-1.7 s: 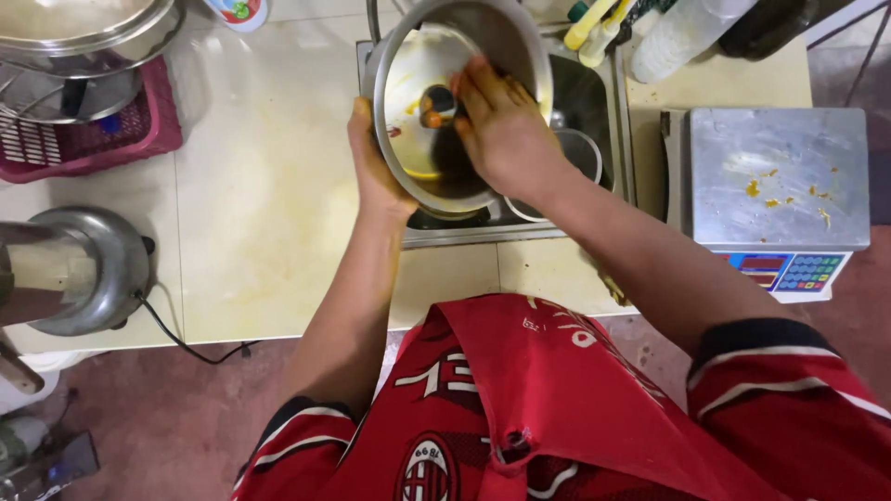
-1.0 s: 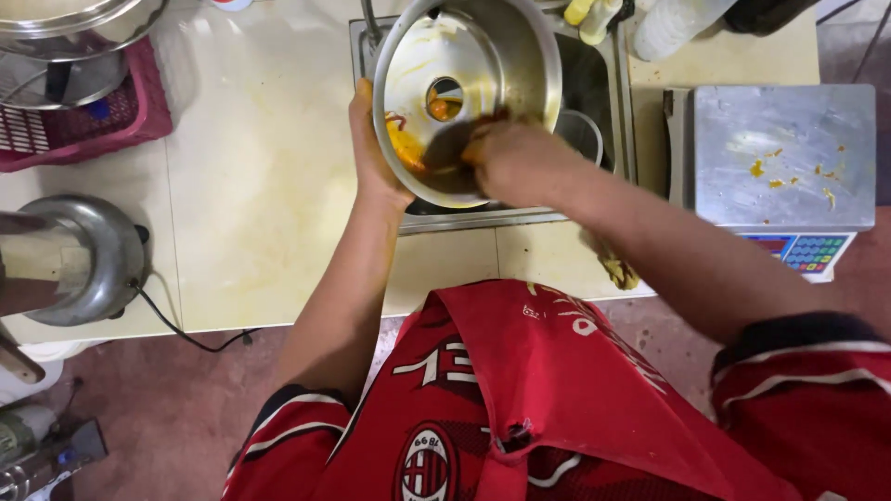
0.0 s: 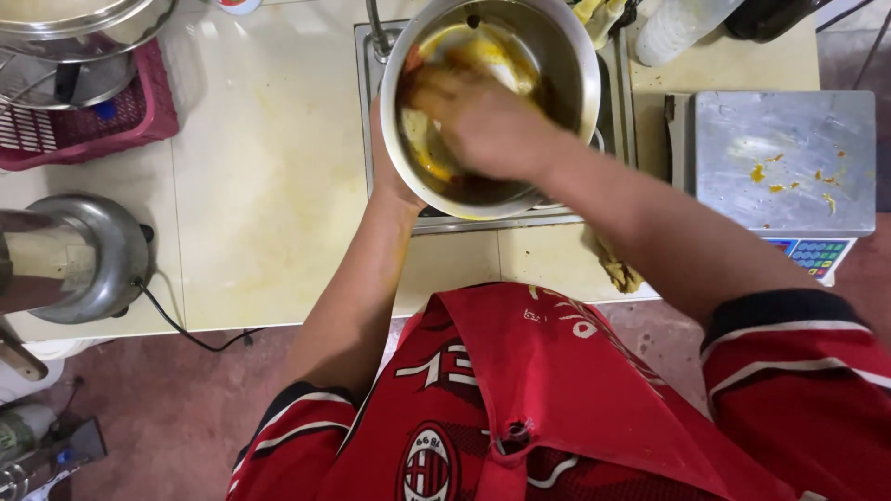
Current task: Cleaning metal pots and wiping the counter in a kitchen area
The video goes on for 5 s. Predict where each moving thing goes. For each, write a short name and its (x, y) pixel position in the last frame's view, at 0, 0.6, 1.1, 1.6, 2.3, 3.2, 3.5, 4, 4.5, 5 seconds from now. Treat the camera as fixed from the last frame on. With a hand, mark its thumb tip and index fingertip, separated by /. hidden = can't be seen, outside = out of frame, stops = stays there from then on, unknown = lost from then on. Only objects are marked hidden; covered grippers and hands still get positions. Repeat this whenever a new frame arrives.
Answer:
steel juicer bowl with spout: (487, 103) (482, 96) (485, 100) (454, 85) (460, 104) (459, 85) (458, 101) (452, 98) (458, 90) (460, 110)
red-orange scrubbing rag: (415, 77) (456, 52) (455, 158) (460, 153) (485, 103) (503, 53) (515, 27) (505, 7) (503, 25) (450, 58)
left hand: (405, 72)/(443, 62) (407, 77)/(432, 71) (394, 74)/(442, 65) (363, 61)/(420, 48) (381, 70)/(418, 69) (373, 89)/(403, 104) (374, 84)/(413, 86) (423, 59)/(419, 87) (423, 62)/(410, 80) (421, 75)/(444, 106)
right hand: (432, 127)/(412, 107) (469, 85)/(475, 48) (465, 168)/(460, 162) (440, 203)/(437, 161) (492, 189)/(473, 145) (487, 58)/(514, 86) (509, 20)/(506, 39) (510, 27)/outside (517, 39)/(498, 25) (470, 58)/(453, 35)

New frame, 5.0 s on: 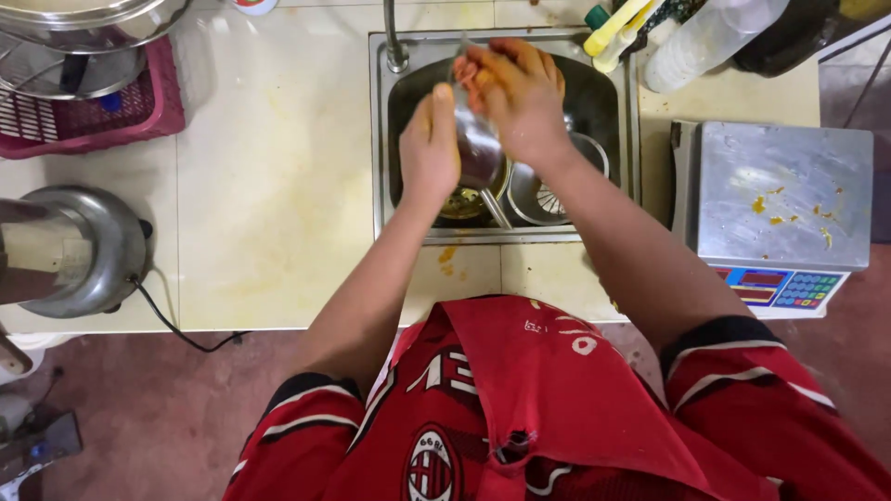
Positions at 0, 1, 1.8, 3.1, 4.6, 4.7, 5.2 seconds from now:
steel juicer bowl with spout: (476, 128) (489, 137) (474, 130) (458, 93) (501, 148) (498, 151) (500, 158)
red-orange scrubbing rag: (469, 77) (472, 90) (492, 122) (539, 117) (563, 103) (527, 109) (519, 119)
left hand: (441, 92)/(460, 123) (449, 122)/(466, 141) (417, 116)/(420, 144) (410, 135)/(429, 110) (469, 84)/(457, 134) (491, 82)/(485, 130) (497, 79)/(474, 136)
right hand: (489, 79)/(473, 54) (479, 129)/(465, 106) (496, 135)/(488, 110) (551, 121)/(558, 79) (571, 102)/(552, 111) (542, 112)/(531, 109) (529, 118)/(523, 130)

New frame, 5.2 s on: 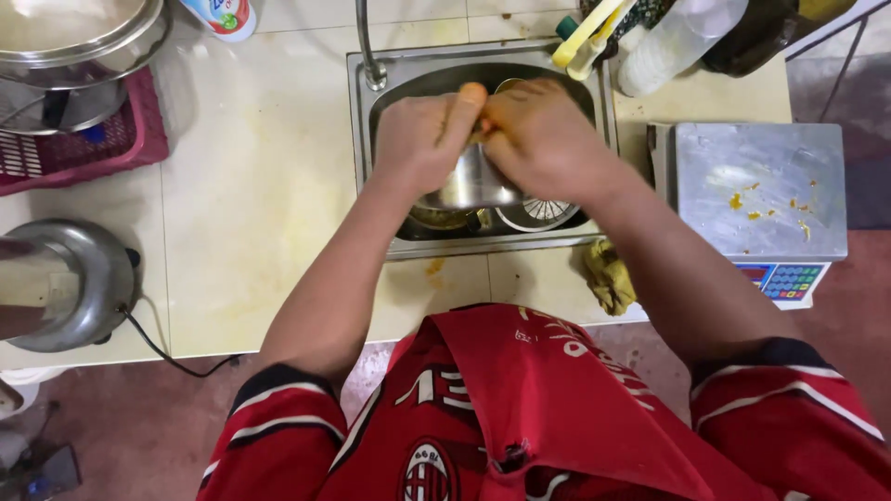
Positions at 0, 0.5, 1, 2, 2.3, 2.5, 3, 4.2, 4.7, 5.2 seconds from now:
steel juicer bowl with spout: (471, 164) (481, 150) (471, 152) (447, 114) (454, 111) (453, 105) (441, 110) (456, 120) (457, 122) (457, 141)
red-orange scrubbing rag: (486, 125) (494, 101) (483, 121) (558, 53) (502, 125) (516, 105) (519, 126) (459, 66) (437, 70) (443, 108)
left hand: (459, 88)/(444, 144) (473, 54)/(461, 123) (458, 67)/(440, 133) (424, 59)/(407, 111) (452, 57)/(431, 90) (446, 72)/(425, 87) (412, 73)/(395, 115) (417, 87)/(442, 84) (424, 96)/(455, 110) (419, 81)/(437, 120)
right hand: (495, 124)/(491, 135) (513, 106)/(494, 118) (495, 121)/(479, 122) (562, 66)/(545, 48) (507, 134)/(510, 94) (508, 116)/(511, 128) (520, 136)/(516, 113) (458, 133)/(439, 86) (444, 100)/(431, 79) (457, 114)/(443, 75)

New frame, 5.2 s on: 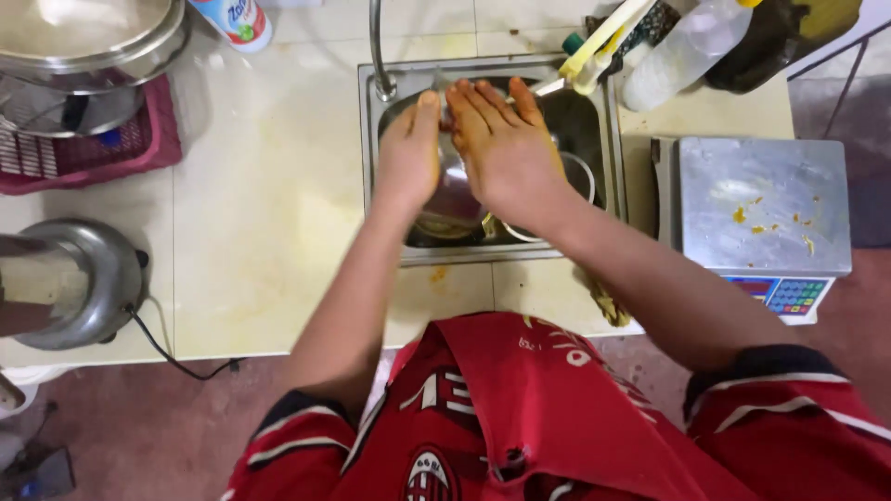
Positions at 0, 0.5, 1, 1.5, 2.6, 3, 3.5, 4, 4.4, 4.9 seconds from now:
steel juicer bowl with spout: (466, 150) (452, 136) (458, 140) (452, 122) (480, 141) (458, 117) (477, 150) (477, 165) (458, 119) (459, 105)
red-orange scrubbing rag: (454, 118) (509, 138) (531, 105) (455, 115) (535, 65) (472, 140) (536, 83) (519, 105) (542, 173) (537, 98)
left hand: (432, 91)/(447, 130) (446, 108)/(433, 145) (418, 112)/(424, 146) (419, 88)/(443, 91) (396, 126)/(425, 132) (377, 102)/(394, 118) (408, 107)/(402, 141) (451, 118)/(432, 147) (380, 99)/(416, 92) (386, 164)/(396, 154)
right hand: (467, 125)/(455, 86) (503, 150)/(519, 149) (535, 84)/(519, 108) (461, 146)/(449, 105) (536, 77)/(524, 58) (458, 189)/(457, 138) (535, 83)/(525, 79) (510, 106)/(494, 110) (545, 115)/(536, 129) (532, 110)/(518, 104)

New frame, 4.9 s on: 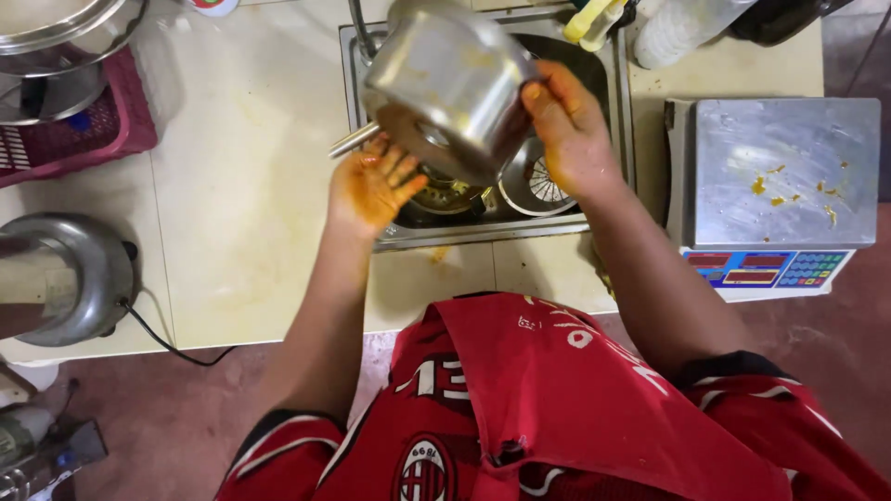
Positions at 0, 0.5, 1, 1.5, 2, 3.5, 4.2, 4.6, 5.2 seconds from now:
steel juicer bowl with spout: (448, 90) (436, 140) (449, 111) (478, 87) (487, 80) (518, 126) (508, 129) (554, 131) (541, 125)
red-orange scrubbing rag: (536, 81) (505, 159) (540, 19) hidden hidden (533, 72) (601, 76) hidden hidden
left hand: (374, 152)/(385, 140) (354, 117)/(372, 117) (355, 79)/(384, 79) (371, 62)/(410, 64) (383, 66)/(407, 75) (433, 122)/(454, 137) (433, 114)/(457, 120) (524, 35)/(511, 67) (606, 46)/(598, 41)
right hand: (530, 95)/(514, 86) (517, 177)/(485, 176) (543, 38)/(532, 23) (582, 11)/(594, 1) outside (559, 18)/(555, 63) (573, 98)/(578, 80) (605, 140)/(606, 119) (587, 138)/(612, 95)

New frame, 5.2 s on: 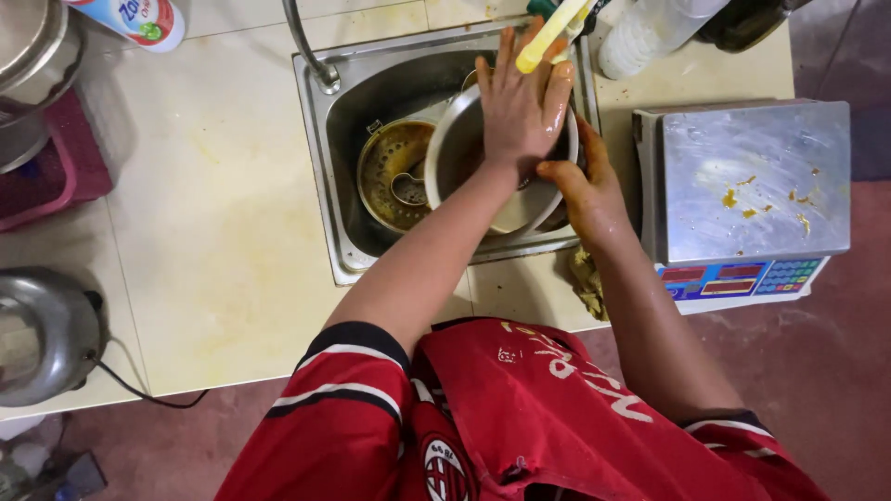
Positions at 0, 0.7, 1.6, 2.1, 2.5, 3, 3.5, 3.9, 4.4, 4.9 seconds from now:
steel juicer bowl with spout: (501, 153) (509, 148) (424, 118) (502, 101) (489, 119) (509, 100) (520, 92) (499, 100) (448, 96) (526, 141)
left hand: (561, 69)/(556, 60) (442, 71)/(462, 99) (449, 157)/(412, 93) (468, 165)/(486, 103) (550, 74)/(503, 20) (580, 103)/(540, 51) (567, 105)/(503, 72) (412, 50)/(417, 86) (361, 104)/(412, 129) (466, 81)/(468, 93)
right hand: (547, 167)/(573, 117) (566, 137)/(553, 76) (491, 57)/(477, 75) (570, 83)/(554, 103) (569, 111)/(553, 110) (576, 103)/(570, 102) (602, 90)/(573, 97) (579, 69)/(553, 74) (504, 36)/(489, 45) (594, 100)/(578, 123)

